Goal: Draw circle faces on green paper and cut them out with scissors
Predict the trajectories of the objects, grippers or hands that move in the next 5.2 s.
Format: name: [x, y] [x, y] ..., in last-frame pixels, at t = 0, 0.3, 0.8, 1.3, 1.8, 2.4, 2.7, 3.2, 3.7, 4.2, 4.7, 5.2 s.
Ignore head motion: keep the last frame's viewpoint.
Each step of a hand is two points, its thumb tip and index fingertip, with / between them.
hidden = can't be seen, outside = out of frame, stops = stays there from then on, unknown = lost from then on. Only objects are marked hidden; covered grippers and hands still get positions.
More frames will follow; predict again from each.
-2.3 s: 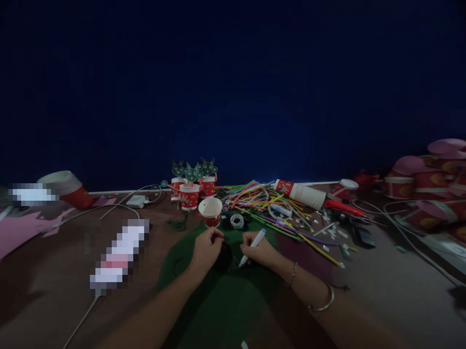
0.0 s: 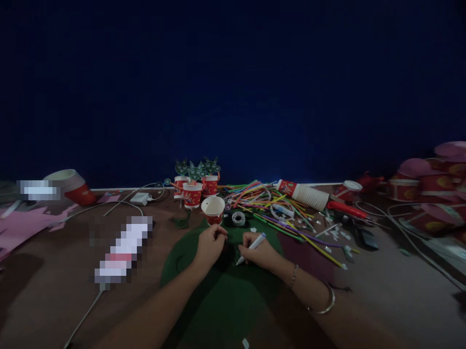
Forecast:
right hand: [239, 249]/[246, 250] [238, 249]/[245, 250] [238, 244]/[246, 247] [239, 245]/[246, 248] [240, 249]/[247, 249] [245, 245]/[252, 245] stops

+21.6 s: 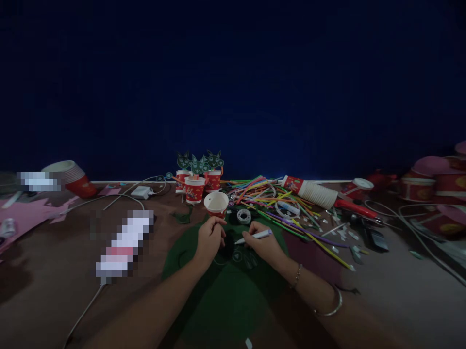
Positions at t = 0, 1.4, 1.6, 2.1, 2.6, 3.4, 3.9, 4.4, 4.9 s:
left hand: [220, 228]/[225, 225] [222, 226]/[222, 222] [224, 226]/[220, 225] [225, 227]/[217, 235] stops

